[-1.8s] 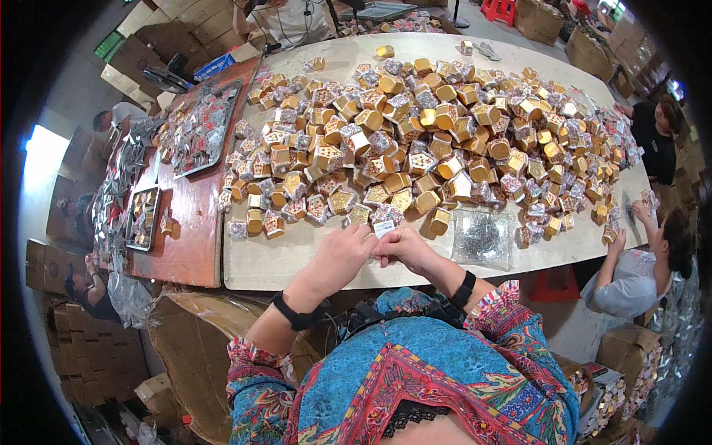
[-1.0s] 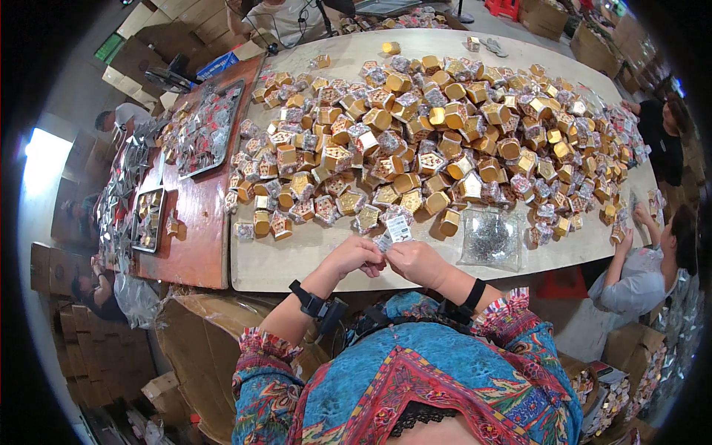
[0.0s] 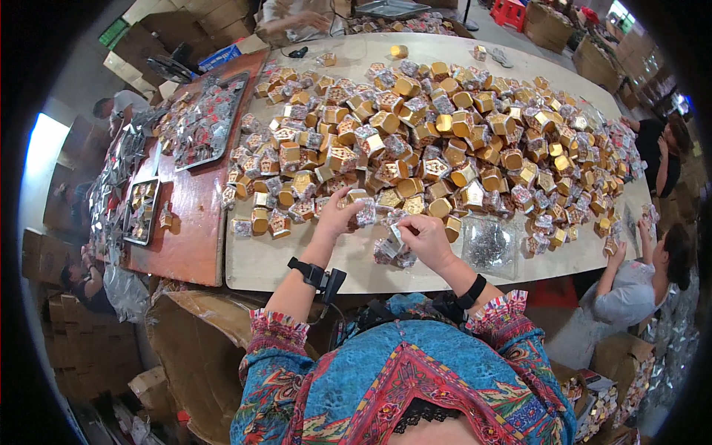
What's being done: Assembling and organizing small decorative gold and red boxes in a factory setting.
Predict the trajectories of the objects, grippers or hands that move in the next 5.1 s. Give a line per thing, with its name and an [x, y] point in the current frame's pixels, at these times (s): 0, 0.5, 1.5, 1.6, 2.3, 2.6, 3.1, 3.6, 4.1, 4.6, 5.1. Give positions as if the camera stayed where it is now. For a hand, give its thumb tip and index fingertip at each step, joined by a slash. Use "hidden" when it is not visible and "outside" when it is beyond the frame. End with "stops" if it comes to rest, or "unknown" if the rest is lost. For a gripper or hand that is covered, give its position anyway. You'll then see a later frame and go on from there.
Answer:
bunch of gold house ornaments with tags: [394, 251] [390, 255] [393, 259] [393, 260] [394, 252] [394, 252] [394, 252] [393, 249] [392, 250] [387, 237] [383, 238]
gold house ornament with glittery roof: [362, 211] [357, 202] [364, 205] [364, 206] [363, 191] [364, 188] [360, 184] [360, 185] [358, 181] [359, 160] [370, 153]
left hand: [360, 209]/[347, 192] [345, 192]/[352, 196] [357, 199]/[342, 195] [358, 199]/[341, 194] [370, 194]/[348, 178] [376, 194]/[352, 176] [364, 186]/[344, 171] [364, 186]/[345, 173] [355, 185]/[340, 171] [390, 224]/[370, 208] [361, 227]/[357, 211]
right hand: [402, 231]/[401, 228] [378, 210]/[381, 208] [387, 216]/[389, 215] [388, 215]/[390, 214] [391, 209]/[392, 208] [392, 207]/[390, 208] [389, 207]/[385, 208] [389, 204]/[387, 206] [377, 193]/[378, 197] [371, 161]/[371, 167] [382, 153]/[386, 156]

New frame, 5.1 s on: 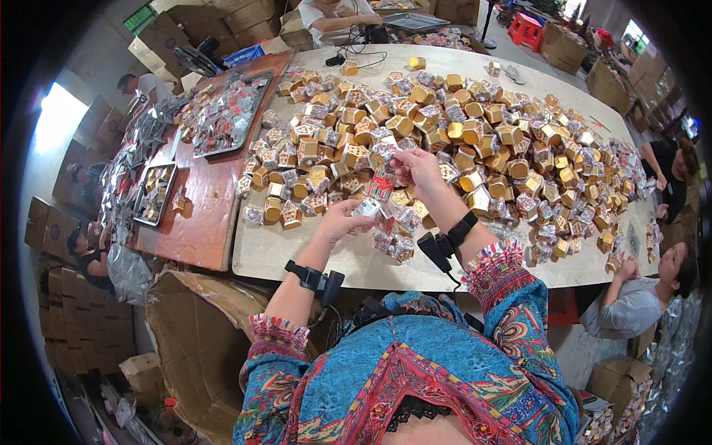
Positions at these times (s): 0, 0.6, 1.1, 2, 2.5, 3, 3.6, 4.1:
bunch of gold house ornaments with tags: [392, 233] [395, 229] [406, 227] [405, 228] [406, 230] [408, 231] [401, 230] [392, 233]
left hand: [372, 219]/[368, 206] [349, 192]/[358, 180] [367, 193]/[368, 184] [364, 201]/[361, 199] [371, 213]/[368, 213] [374, 211]/[370, 211] [384, 204]/[380, 205] [375, 204]/[386, 200]
right hand: [397, 152]/[399, 155] [422, 175]/[418, 174] [489, 257]/[488, 255] [502, 250]/[503, 250] [503, 250]/[503, 249] [512, 245]/[511, 245] [504, 226]/[502, 224] [401, 206]/[399, 204]

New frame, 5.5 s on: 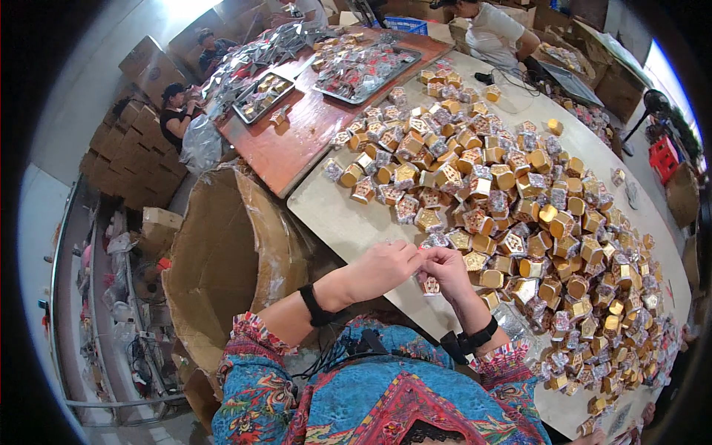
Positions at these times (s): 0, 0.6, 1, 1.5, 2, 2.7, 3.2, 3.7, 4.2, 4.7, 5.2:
bunch of gold house ornaments with tags: [431, 278] [418, 275] [412, 269] [412, 264] [417, 263] [431, 256] [414, 263] stops
gold and red house ornament with glittery roof: hidden hidden hidden hidden hidden [455, 190] [414, 210] stops
left hand: [406, 269]/[424, 252] [421, 251]/[427, 244] [414, 239]/[418, 231] [413, 233]/[416, 233] [426, 242]/[423, 247] [450, 198]/[458, 177] [413, 227]/[420, 196] [406, 231]/[410, 199] stops
right hand: [421, 262]/[418, 261] [433, 253]/[432, 251] [430, 242]/[430, 244] [423, 240]/[423, 236] [425, 251]/[429, 250] [459, 249]/[457, 250] [424, 228]/[429, 229] [420, 239]/[423, 236] stops

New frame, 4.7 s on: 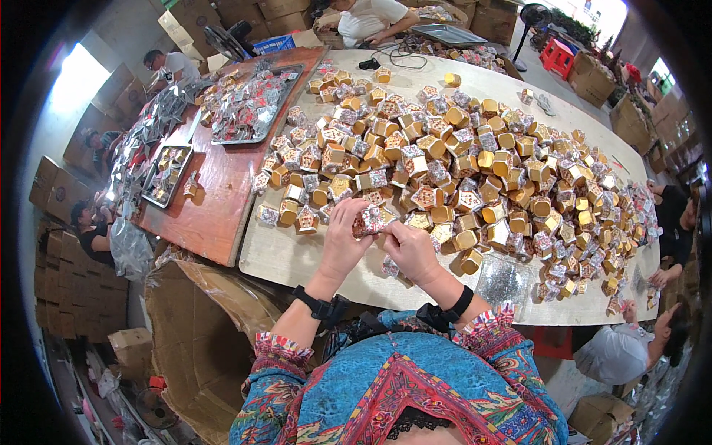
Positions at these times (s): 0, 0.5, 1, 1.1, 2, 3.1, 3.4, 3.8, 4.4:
bunch of gold house ornaments with tags: [394, 268] [394, 269] [395, 269] [396, 268] [400, 270] [403, 273] [404, 270] [407, 264] [408, 260]
gold and red house ornament with glittery roof: [370, 220] [371, 222] [373, 221] [373, 221] [373, 234] [372, 238] [377, 233] [373, 232] [385, 231]
left hand: [373, 235]/[366, 205] [371, 234]/[369, 205] [370, 230]/[370, 203] [371, 230]/[370, 203] [372, 245]/[377, 219] [376, 249]/[378, 222] [376, 242]/[384, 216] [376, 243]/[381, 215] [389, 244]/[394, 217]
right hand: [389, 237]/[389, 233] [386, 237]/[390, 234] [386, 234]/[391, 231] [387, 233]/[391, 230] [387, 238]/[391, 234] [392, 240]/[391, 237] [394, 236]/[393, 234] [397, 234]/[398, 240] [399, 235]/[408, 236]

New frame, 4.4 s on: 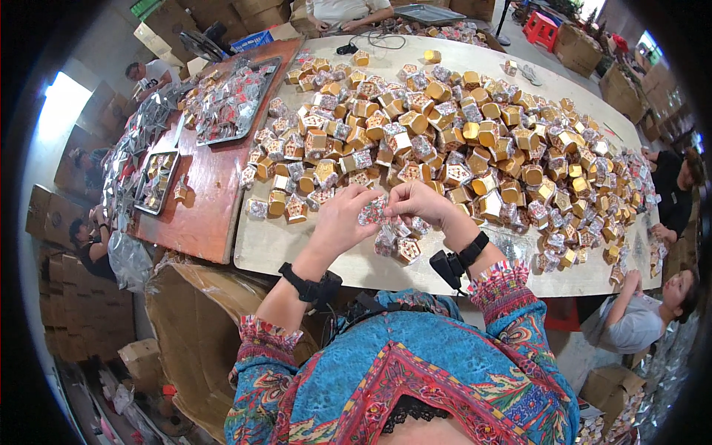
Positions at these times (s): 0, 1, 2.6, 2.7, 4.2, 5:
bunch of gold house ornaments with tags: [398, 238] [396, 232] [364, 222] [363, 221] [382, 211] [360, 203]
gold and red house ornament with glittery roof: [372, 210] [375, 185] [332, 170] [330, 168] [352, 209] [313, 192]
left hand: [376, 223]/[379, 194] [384, 199]/[376, 168] [341, 179]/[328, 159] [339, 178]/[327, 157] [357, 172]/[364, 180] [309, 161]/[315, 168]
right hand: [386, 213]/[396, 213] [394, 242]/[402, 232] [378, 201]/[371, 198] [377, 198]/[370, 195] [379, 171]/[382, 167] [381, 138]/[388, 149]

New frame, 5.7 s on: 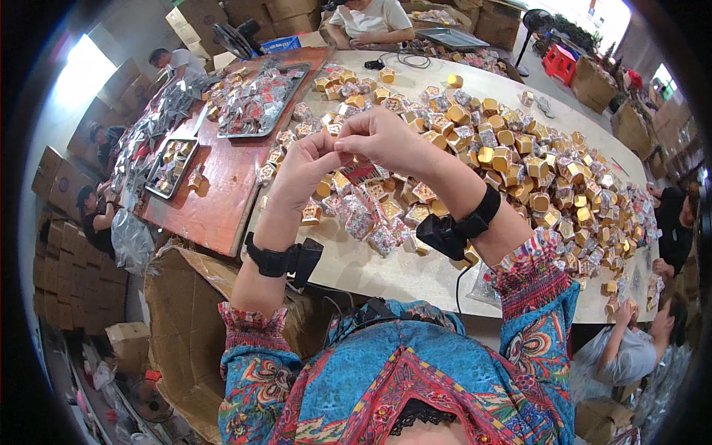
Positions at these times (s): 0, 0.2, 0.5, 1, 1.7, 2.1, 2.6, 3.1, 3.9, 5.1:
bunch of gold house ornaments with tags: [363, 211] [380, 220] [395, 233] [413, 255] [414, 255] [414, 256] [415, 261] [422, 260] stops
left hand: [340, 159]/[344, 151] [357, 168]/[358, 177] [355, 198]/[366, 199] [374, 216]/[388, 212] [387, 219]/[397, 215] [394, 215]/[403, 212] [404, 214]/[412, 211] [409, 214]/[417, 209] stops
right hand: [339, 146]/[343, 154] [386, 156]/[382, 159] [513, 237]/[511, 236] [494, 281]/[493, 280] [495, 276]/[498, 274] [490, 272]/[494, 270] [490, 276]/[489, 274] [498, 270]/[499, 270] stops

